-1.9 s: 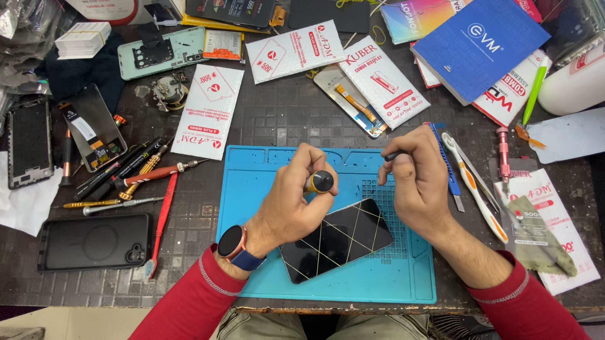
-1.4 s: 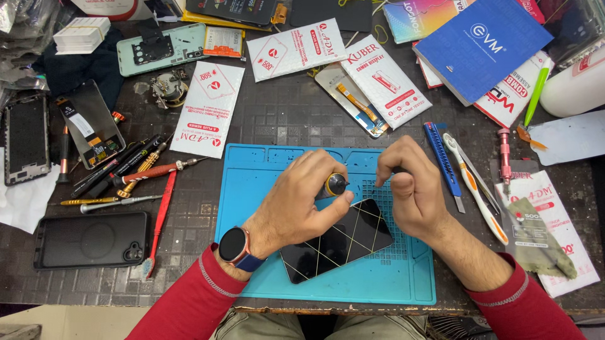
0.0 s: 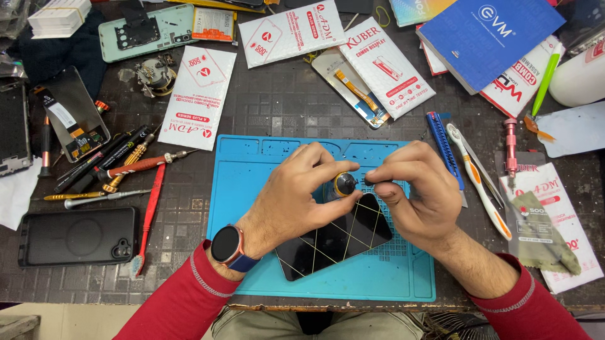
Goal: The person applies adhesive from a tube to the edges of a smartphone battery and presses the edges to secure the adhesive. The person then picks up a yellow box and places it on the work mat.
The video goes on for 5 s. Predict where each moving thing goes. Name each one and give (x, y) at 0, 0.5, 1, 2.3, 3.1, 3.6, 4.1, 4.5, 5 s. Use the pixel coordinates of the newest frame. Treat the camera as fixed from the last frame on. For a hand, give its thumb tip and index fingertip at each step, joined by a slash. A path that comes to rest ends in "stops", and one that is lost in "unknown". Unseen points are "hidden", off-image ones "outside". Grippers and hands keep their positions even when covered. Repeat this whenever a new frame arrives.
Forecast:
yellow adhesive tube: (340, 186) (341, 187) (341, 188) (340, 188) (336, 190) (338, 193) (337, 195) (338, 170) (419, 124)
small black tube cap: (372, 182) (368, 183) (366, 185) (365, 185) (358, 191) (356, 193) (350, 193) (299, 157) (371, 110)
left hand: (356, 201)/(355, 169) (357, 200)/(356, 169) (356, 201)/(358, 170) (351, 199)/(356, 172) (350, 201)/(350, 175) (352, 205)/(349, 174) (354, 205)/(354, 175) (342, 169)/(337, 145) (374, 278)/(373, 179)
right hand: (371, 191)/(376, 173) (369, 191)/(374, 175) (365, 188)/(373, 177) (366, 188)/(374, 177) (351, 199)/(359, 185) (352, 199)/(362, 190) (348, 205)/(351, 187) (350, 199)/(362, 153) (431, 121)/(441, 107)

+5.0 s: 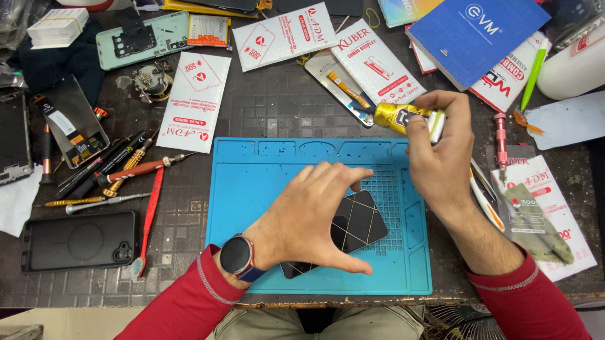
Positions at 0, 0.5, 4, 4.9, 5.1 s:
yellow adhesive tube: (406, 120) (390, 132) (368, 143) stops
small black tube cap: (360, 108) (358, 125) (357, 120) stops
left hand: (366, 271)/(363, 175) (348, 250)/(364, 159) unknown
right hand: (418, 117)/(427, 104) (389, 129)/(413, 117) (385, 144)/(390, 141) (376, 153)/(379, 149) (373, 158)/(374, 153)

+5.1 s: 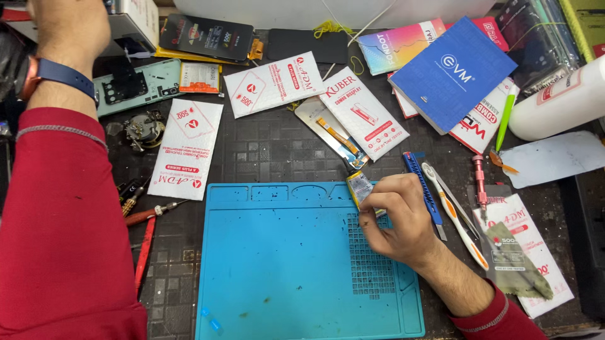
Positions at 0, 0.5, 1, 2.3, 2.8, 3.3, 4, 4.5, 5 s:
yellow adhesive tube: (361, 190) (361, 190) (361, 190) (373, 195) (403, 171) (401, 161) stops
small black tube cap: (348, 167) (348, 167) (348, 167) (357, 174) (367, 178) (380, 184) stops
left hand: outside/(89, 6) (87, 5)/outside unknown
right hand: (367, 205)/(368, 204) (367, 204)/(368, 203) (366, 206)/(367, 205) (361, 195)/(372, 174) (379, 199)/(386, 171) (372, 240)/(372, 230) (355, 224)/(355, 217) (353, 238)/(353, 229) (355, 217)/(356, 207)

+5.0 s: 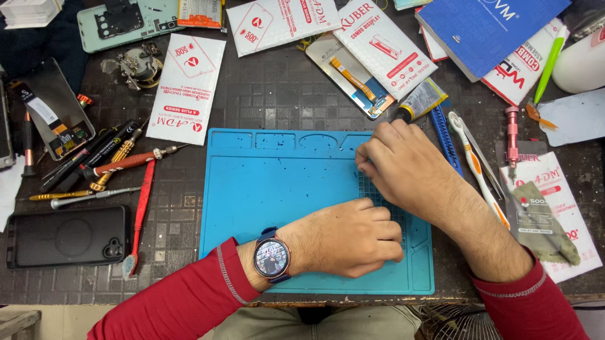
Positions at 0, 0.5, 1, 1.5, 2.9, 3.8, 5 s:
left hand: (382, 264)/(389, 258) (383, 263)/(387, 257) (382, 265)/(389, 260) (382, 263)/(388, 258) (382, 264)/(390, 259) (384, 288)/(374, 287) (385, 286)/(393, 281)
right hand: (363, 168)/(365, 157) (357, 181)/(360, 171) (403, 122)/(411, 115) (404, 129)/(394, 117) (384, 142)/(391, 135) (408, 111)/(421, 119) (386, 133)/(391, 126)

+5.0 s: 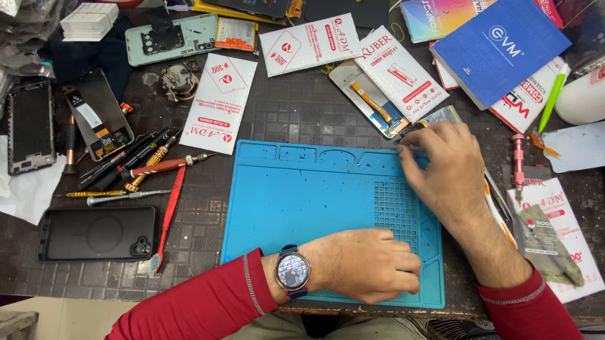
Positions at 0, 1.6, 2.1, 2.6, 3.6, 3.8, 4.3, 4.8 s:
black ADM phone display assembly: (246, 7) outside outside outside (359, 238) (359, 250) stops
right hand: (404, 150)/(409, 144) (262, 23)/outside (256, 27)/outside (261, 30)/outside (383, 275)/(373, 207) (384, 285)/(370, 216) (385, 289)/(376, 221) (384, 287)/(389, 221)

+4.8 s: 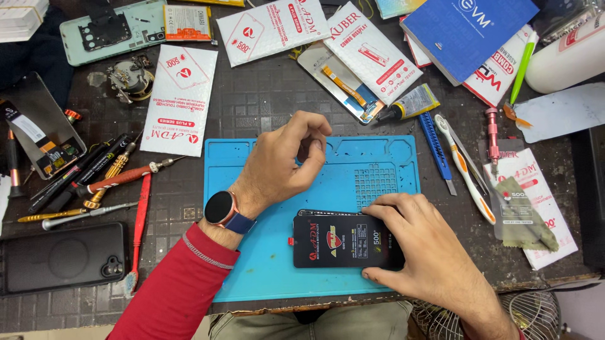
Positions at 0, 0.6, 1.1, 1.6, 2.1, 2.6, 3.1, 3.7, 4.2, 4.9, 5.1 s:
black ADM phone display assembly: (344, 242) (345, 241) (345, 240) (344, 240) (345, 239) (344, 240) (344, 240) (340, 243) (343, 231) (335, 198) (333, 204)
left hand: (318, 141)/(322, 129) (319, 144)/(323, 129) (318, 144)/(324, 129) (319, 145)/(325, 131) (320, 145)/(326, 130) (321, 144)/(327, 130) (320, 144)/(326, 130) (324, 146)/(328, 130) (323, 133)/(325, 121) (324, 170)/(351, 160) (314, 174)/(346, 164)
right hand: (369, 275)/(370, 210) (368, 270)/(370, 212) (369, 273)/(371, 210) (368, 272)/(370, 211) (369, 271)/(371, 213) (367, 271)/(370, 212) (368, 271)/(369, 205) (364, 275)/(361, 214) (359, 267)/(374, 209) (329, 235)/(372, 188) (325, 252)/(372, 191)

